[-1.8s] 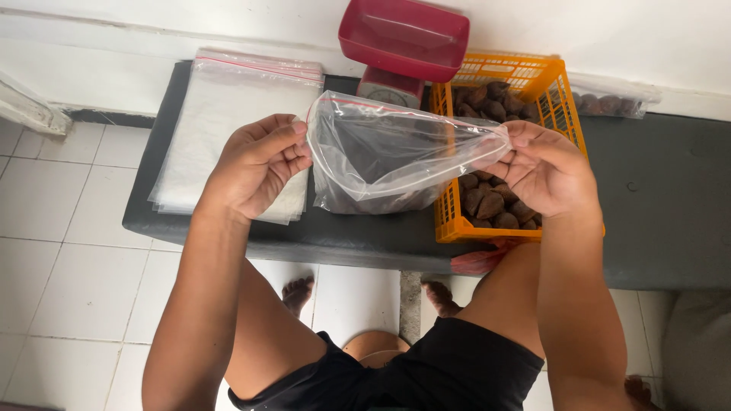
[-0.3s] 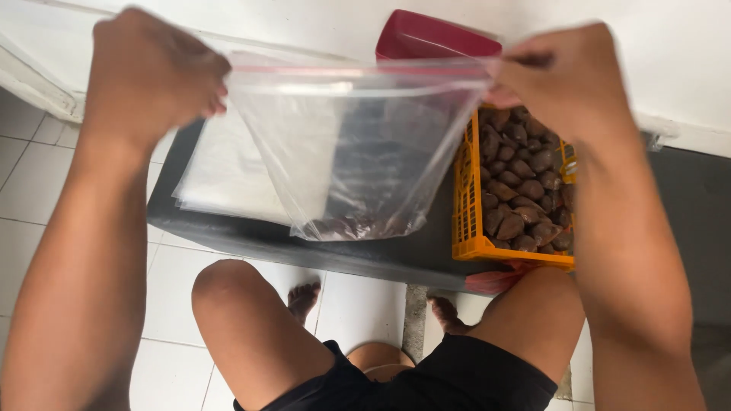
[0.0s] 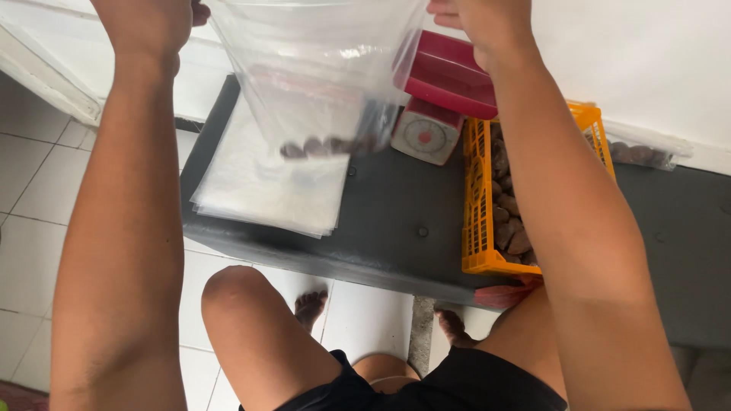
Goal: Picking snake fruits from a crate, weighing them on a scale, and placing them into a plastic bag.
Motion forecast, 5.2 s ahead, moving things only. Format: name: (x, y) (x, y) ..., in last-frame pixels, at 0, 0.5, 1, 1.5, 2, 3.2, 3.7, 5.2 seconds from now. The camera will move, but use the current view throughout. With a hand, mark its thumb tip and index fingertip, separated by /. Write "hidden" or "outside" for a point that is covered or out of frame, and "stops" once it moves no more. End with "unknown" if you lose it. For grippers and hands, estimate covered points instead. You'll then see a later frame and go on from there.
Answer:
clear zip bag with snake fruits: (320, 71) (320, 155) (325, 159) (327, 165) (327, 170) (332, 171) (341, 173) (336, 176)
left hand: (185, 18)/(202, 21) (269, 230)/(270, 221) (339, 214)/(325, 176) (327, 206)/(313, 184) (333, 162)/(306, 140) (314, 247)/(315, 237) (322, 248)/(324, 243) (316, 248)/(319, 243)
right hand: outside (401, 214)/(401, 204) (345, 208)/(351, 177) (348, 189)/(358, 174) (344, 167)/(344, 141) (392, 238)/(388, 229) (409, 225)/(405, 225) (387, 235)/(387, 234)

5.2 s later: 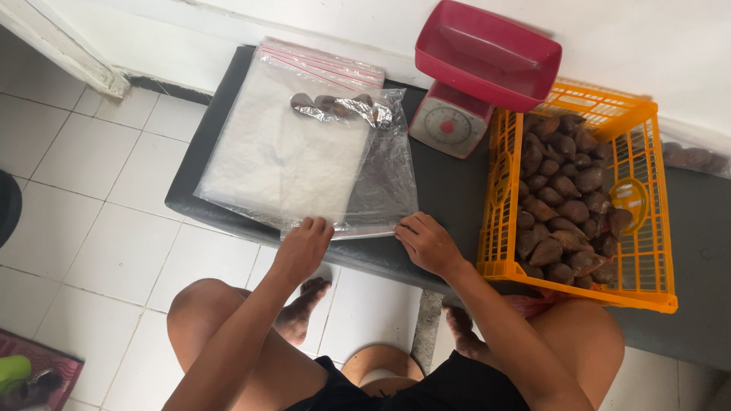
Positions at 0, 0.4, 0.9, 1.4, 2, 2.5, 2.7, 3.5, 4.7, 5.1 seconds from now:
clear zip bag with snake fruits: (346, 166) (346, 161) (347, 161) (346, 160) (345, 155) (347, 155) (347, 153) (347, 150) (347, 145) (348, 141)
left hand: (321, 241)/(325, 236) (308, 237)/(314, 227) (311, 234)/(315, 227) (306, 233)/(313, 226) (301, 228)/(306, 217) (298, 221)/(304, 212) (297, 215)/(302, 206) (292, 209)/(296, 199) (300, 200)/(300, 191) (294, 190)/(297, 186)
right hand: (397, 234)/(397, 233) (406, 218)/(397, 218) (397, 223)/(388, 220) (401, 218)/(390, 218) (408, 217)/(399, 211) (410, 205)/(404, 205) (410, 200)/(406, 202) (418, 194)/(410, 195) (411, 189)/(407, 187) (410, 179)/(408, 178)

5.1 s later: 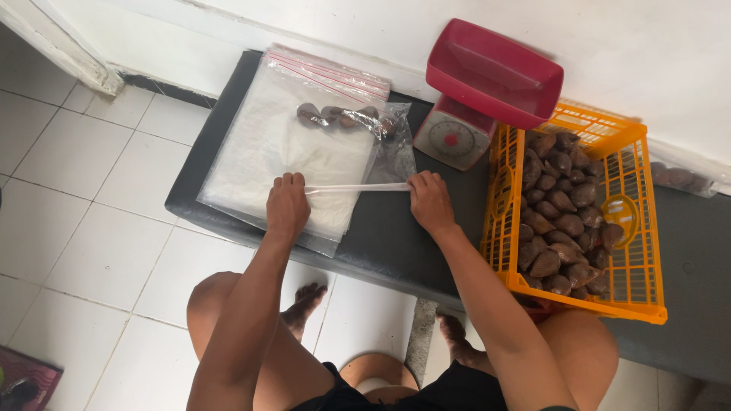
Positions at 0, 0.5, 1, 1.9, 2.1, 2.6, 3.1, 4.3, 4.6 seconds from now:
clear zip bag with snake fruits: (352, 148) (351, 146) (352, 142) (351, 135) (348, 126) (352, 133) (408, 210) (412, 231) (413, 227)
left hand: (296, 195)/(299, 191) (310, 195)/(314, 186) (313, 186)/(315, 179) (315, 169)/(319, 160) (311, 163)/(311, 147) (310, 116)/(302, 93) (360, 198)/(366, 189) (363, 223)/(363, 220) (362, 221)/(362, 214)
right hand: (412, 187)/(409, 186) (412, 185)/(406, 183) (407, 181)/(403, 178) (382, 158)/(382, 154) (381, 132)/(381, 135) (400, 107)/(404, 104) (450, 199)/(457, 201) (474, 235)/(459, 233) (479, 236)/(461, 225)

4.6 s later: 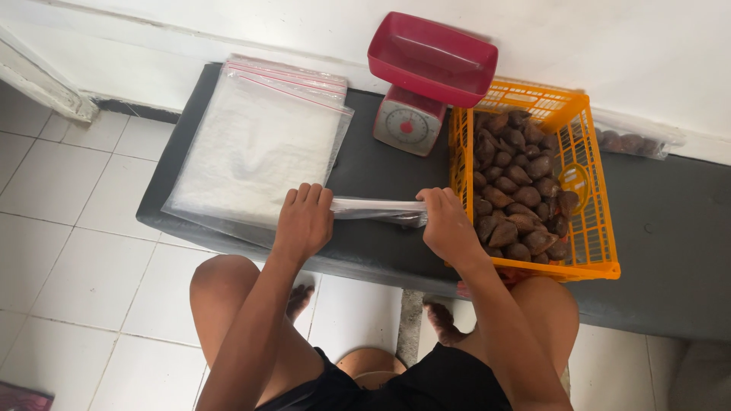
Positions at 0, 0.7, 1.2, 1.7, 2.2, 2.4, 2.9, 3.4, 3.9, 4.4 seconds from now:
left hand: (327, 211)/(326, 204) (331, 208)/(326, 204) (327, 205)/(328, 200) (326, 215)/(331, 205) (333, 208)/(331, 204) (334, 206)/(333, 199) (339, 197)/(336, 194) (372, 232)/(370, 192) (376, 225)/(368, 194) (368, 211)/(369, 197)
right hand: (437, 212)/(419, 204) (430, 215)/(420, 209) (425, 216)/(418, 208) (419, 222)/(414, 213) (420, 216)/(413, 216) (418, 216)/(410, 207) (414, 214)/(408, 206) (410, 215)/(406, 210) (379, 227)/(388, 193) (379, 219)/(385, 197)

